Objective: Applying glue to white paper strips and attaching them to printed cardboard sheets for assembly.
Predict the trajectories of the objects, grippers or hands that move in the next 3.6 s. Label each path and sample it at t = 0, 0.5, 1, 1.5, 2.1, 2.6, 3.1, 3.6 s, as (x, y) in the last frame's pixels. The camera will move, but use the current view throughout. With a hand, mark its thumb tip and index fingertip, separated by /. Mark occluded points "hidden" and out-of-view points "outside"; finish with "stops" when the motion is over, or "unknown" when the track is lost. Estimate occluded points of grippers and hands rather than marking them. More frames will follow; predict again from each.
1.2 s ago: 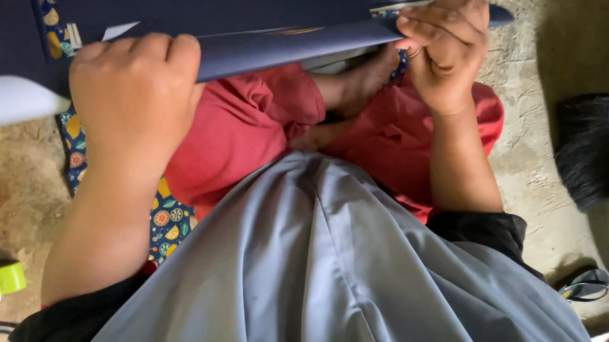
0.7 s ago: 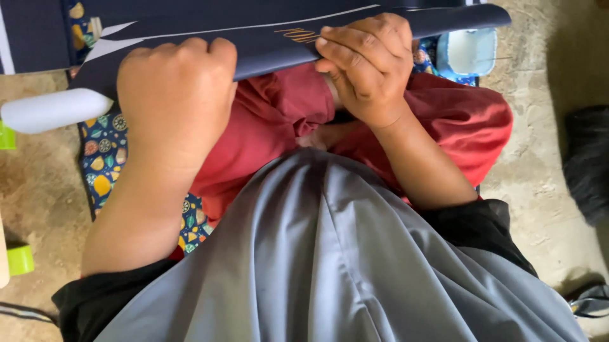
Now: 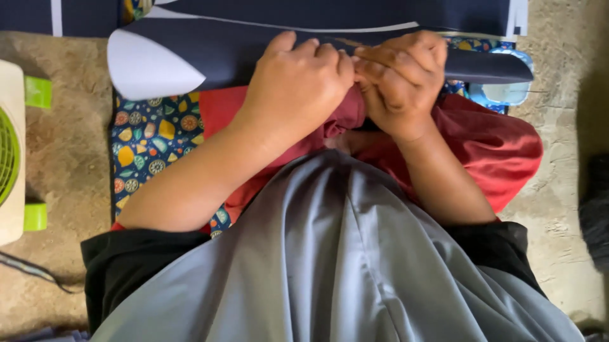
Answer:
navy POLO printed cardboard sheet: (266, 48) (284, 53) (333, 35) (346, 32) (296, 31) (279, 36) (242, 38) outside
left hand: (339, 63)/(331, 66) (233, 59)/(216, 35) (349, 59)/(355, 26) outside/(283, 15) outside (282, 113)/(244, 78) (196, 128)/(144, 85) outside
right hand: (348, 63)/(355, 65) (371, 67)/(380, 66) (356, 53)/(361, 61) (427, 51)/(444, 44) (482, 73)/(486, 80) (291, 158)/(286, 149) (394, 48)/(404, 34) outside

